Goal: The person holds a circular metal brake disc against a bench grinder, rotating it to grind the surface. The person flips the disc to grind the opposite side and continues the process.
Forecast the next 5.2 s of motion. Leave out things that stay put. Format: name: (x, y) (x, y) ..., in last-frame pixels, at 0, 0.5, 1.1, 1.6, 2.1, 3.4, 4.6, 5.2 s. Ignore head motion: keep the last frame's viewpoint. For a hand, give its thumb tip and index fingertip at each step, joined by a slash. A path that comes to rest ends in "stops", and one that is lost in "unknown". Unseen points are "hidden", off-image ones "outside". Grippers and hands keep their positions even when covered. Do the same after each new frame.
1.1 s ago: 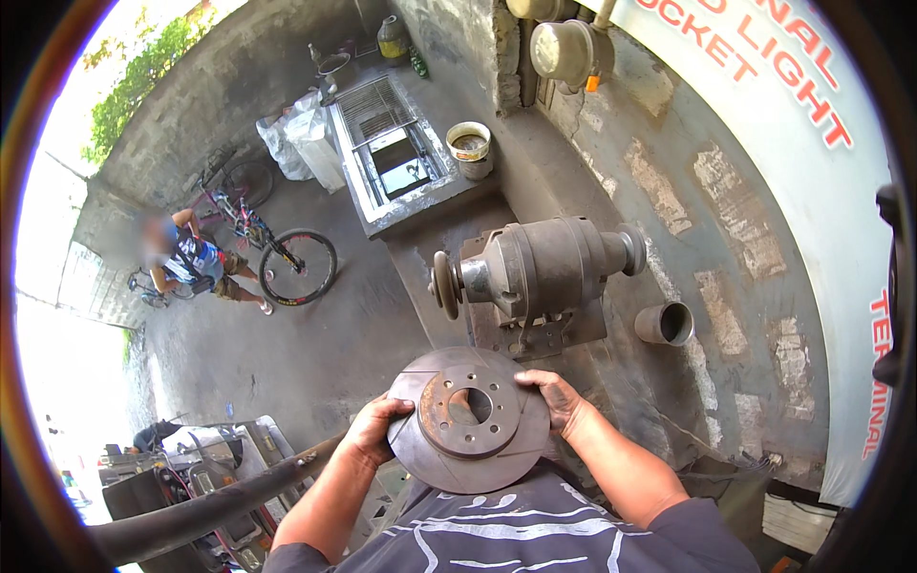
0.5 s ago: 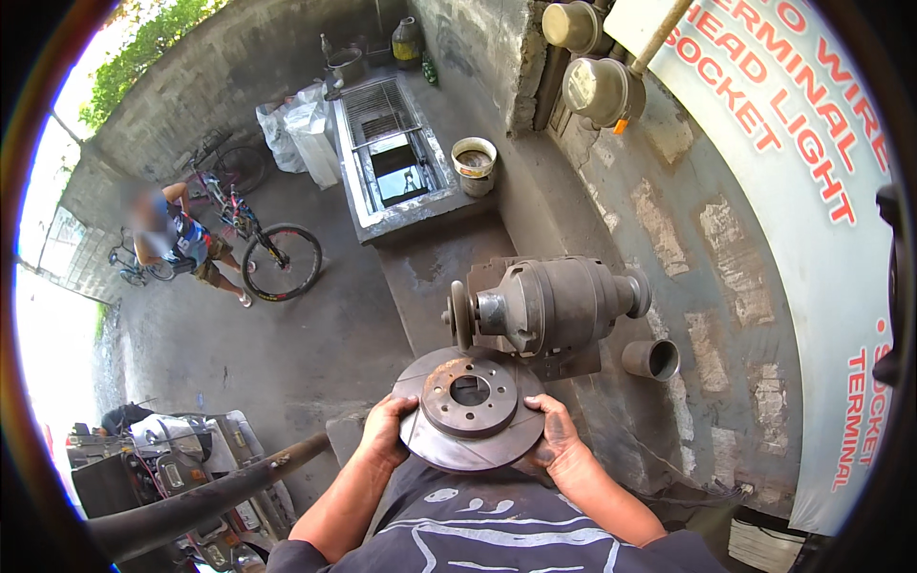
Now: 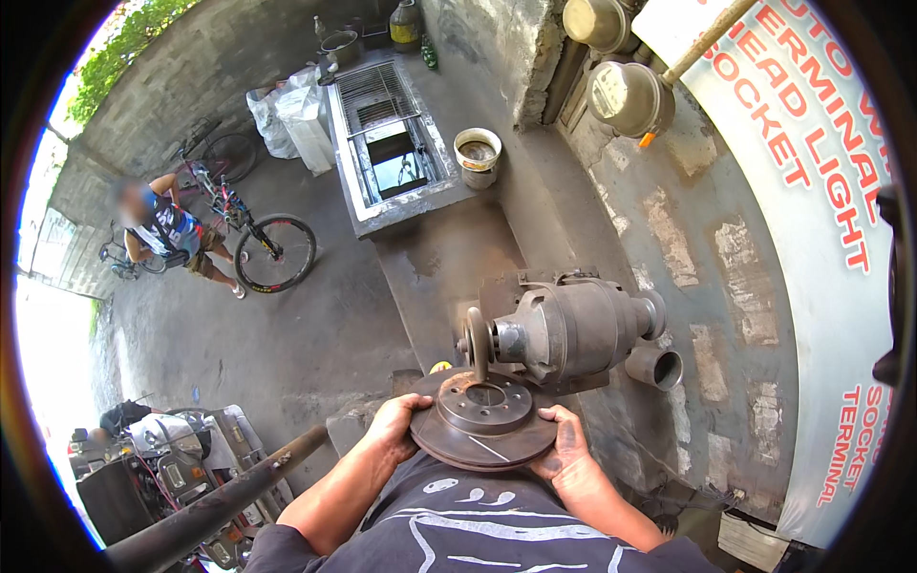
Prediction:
round metal brake disc: (483, 415) (487, 414) (476, 415) (495, 420) (492, 415) (489, 414) (509, 493) (482, 442)
left hand: (424, 398)/(437, 399) (432, 393)/(444, 394) (422, 396)/(433, 396) (440, 394)/(451, 397) (440, 388)/(452, 392) (442, 387)/(457, 388) (440, 492)/(445, 458) (420, 436)/(436, 429)
right hand: (542, 409)/(517, 407) (548, 407)/(521, 405) (540, 407)/(514, 406) (553, 417)/(532, 416) (552, 414)/(528, 411) (552, 416)/(532, 413) (609, 470)/(564, 466) (543, 419)/(516, 417)

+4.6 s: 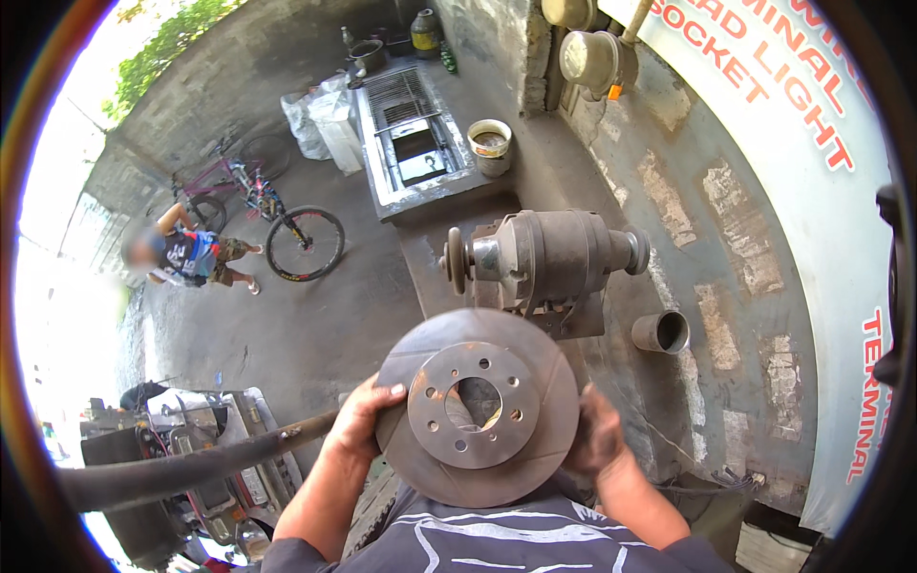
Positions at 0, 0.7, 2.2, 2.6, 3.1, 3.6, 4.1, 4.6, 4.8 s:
round metal brake disc: (476, 407) (463, 371) (468, 365) (468, 360) (470, 351) (472, 346) (465, 338) (465, 345) (473, 347)
left hand: (401, 390)/(417, 368) (403, 362)/(422, 360) (411, 343)/(429, 342) (409, 336)/(430, 339) (417, 321)/(436, 328) (416, 319)/(436, 325) (416, 307)/(436, 311) (413, 310)/(433, 313) (419, 316)/(440, 320)
right hand: (588, 390)/(539, 385) (524, 346)/(498, 347) (533, 332)/(505, 336) (530, 350)/(507, 352) (532, 342)/(509, 347) (529, 332)/(509, 337) (529, 327)/(507, 334) (533, 337)/(515, 340) (538, 340)/(516, 345)

